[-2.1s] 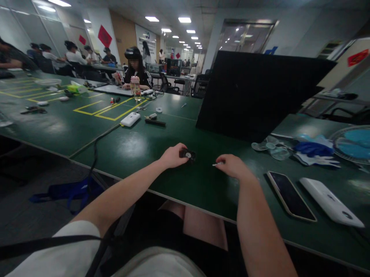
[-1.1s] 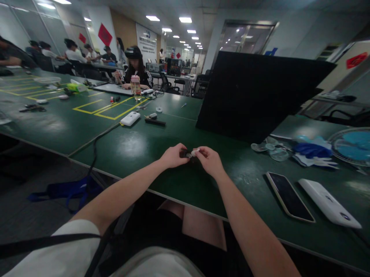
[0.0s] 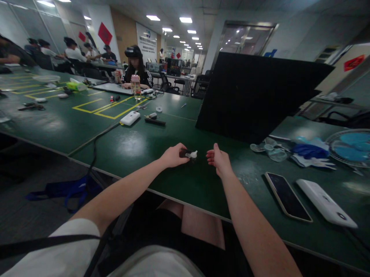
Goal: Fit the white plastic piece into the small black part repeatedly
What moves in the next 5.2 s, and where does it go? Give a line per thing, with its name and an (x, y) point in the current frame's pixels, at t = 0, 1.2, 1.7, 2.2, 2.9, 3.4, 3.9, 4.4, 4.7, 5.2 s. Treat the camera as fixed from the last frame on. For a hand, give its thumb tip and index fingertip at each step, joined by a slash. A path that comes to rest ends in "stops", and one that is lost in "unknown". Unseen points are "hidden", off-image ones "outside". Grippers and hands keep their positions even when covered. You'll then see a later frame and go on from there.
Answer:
small black plastic housing: (185, 154) (144, 136) (141, 130) (138, 124) (167, 134) (208, 156) (176, 139) (183, 151) stops
white pointed plastic piece: (194, 155) (152, 136) (139, 134) (139, 134) hidden hidden hidden hidden hidden (200, 160)
small round gray-white wheel: (188, 155) (145, 136) (128, 139) hidden hidden hidden hidden hidden hidden (186, 153)
left hand: (188, 160)/(186, 151) (145, 140)/(144, 132) (126, 139)/(134, 133) (140, 125)/(133, 121) (168, 136)/(163, 130) (210, 161)/(206, 151) (177, 142)/(173, 135) (182, 156)/(183, 146) (187, 160)/(187, 149) (185, 157)/(185, 148)
right hand: (215, 144)/(208, 152) (215, 144)/(208, 152) (215, 145)/(208, 153) (214, 145)/(208, 152) (220, 143)/(212, 151) (235, 143)/(221, 150) (187, 159)/(189, 155) (193, 152)/(192, 151) (188, 154)/(186, 154) (198, 161)/(202, 158)

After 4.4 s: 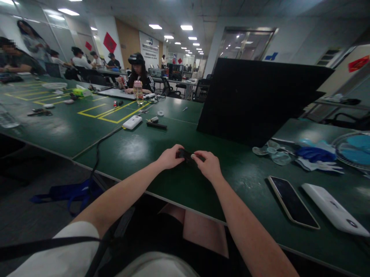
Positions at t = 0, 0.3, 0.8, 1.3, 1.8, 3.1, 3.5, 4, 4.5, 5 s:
small black plastic housing: (184, 154) (184, 157) (185, 155) (186, 157) (185, 157) (186, 158) (186, 157) (160, 143) (133, 138) (129, 129)
white pointed plastic piece: hidden hidden (201, 163) (201, 152) (194, 156) (194, 158) (194, 157) (166, 145) (138, 139) (138, 141)
small round gray-white wheel: hidden hidden (187, 157) (188, 159) (188, 158) (188, 158) (188, 158) (161, 145) (148, 146) (134, 148)
left hand: (183, 159)/(184, 149) (188, 163)/(188, 153) (186, 160)/(186, 151) (188, 163)/(187, 153) (189, 163)/(186, 154) (189, 164)/(186, 154) (189, 164)/(186, 154) (161, 149)/(159, 141) (133, 141)/(137, 134) (131, 131)/(124, 127)
right hand: (194, 156)/(193, 155) (189, 157)/(187, 157) (199, 164)/(203, 162) (199, 153)/(199, 150) (194, 156)/(193, 153) (219, 146)/(210, 155) stops

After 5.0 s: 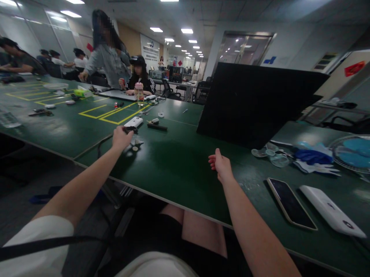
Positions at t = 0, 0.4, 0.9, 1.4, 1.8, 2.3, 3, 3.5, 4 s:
small black plastic housing: (130, 130) (148, 138) (168, 142) (212, 164) (180, 146) (185, 156) stops
small round gray-white wheel: (135, 148) hidden hidden hidden (202, 166) hidden hidden (190, 159) (189, 160)
left hand: (132, 132)/(125, 128) (149, 140)/(145, 134) (167, 145)/(165, 138) (213, 169)/(211, 159) (181, 149)/(178, 142) (185, 161)/(185, 150) (190, 164)/(188, 154) stops
right hand: (216, 149)/(210, 157) (216, 149)/(210, 157) (228, 148)/(215, 154) (248, 151)/(228, 153) (195, 170)/(194, 163) (198, 162)/(195, 160) (191, 158)/(186, 156) (193, 159)/(189, 159) (215, 155)/(221, 160)

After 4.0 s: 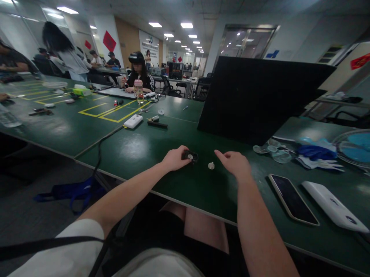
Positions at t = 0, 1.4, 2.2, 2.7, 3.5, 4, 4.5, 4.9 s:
small black plastic housing: (188, 155) (187, 156) (188, 156) (187, 156) (163, 144) (147, 134) (132, 125) (144, 132)
white pointed plastic piece: (211, 165) (201, 154) (195, 159) (196, 158) (170, 145) (138, 138) stops
small round gray-white wheel: (190, 157) (190, 158) (190, 159) (190, 158) (164, 145) hidden hidden hidden
left hand: (189, 160)/(189, 151) (190, 161)/(189, 151) (191, 162)/(190, 152) (191, 162)/(190, 152) (165, 148)/(163, 140) (133, 139)/(137, 133) (134, 127)/(126, 123) (149, 134)/(146, 130)
right hand: (216, 152)/(223, 157) (197, 157)/(199, 151) (196, 158)/(196, 159) (234, 146)/(219, 150) stops

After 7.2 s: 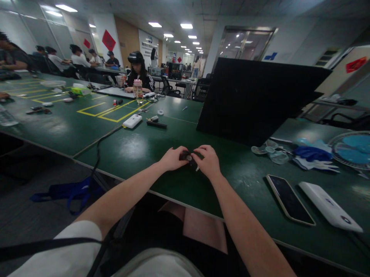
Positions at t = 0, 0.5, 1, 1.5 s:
white pointed plastic piece: (198, 168) (196, 162) (198, 154) (192, 158)
right hand: (195, 153)/(193, 151) (194, 163)/(197, 162) (198, 155)/(198, 153) (192, 158)/(192, 157)

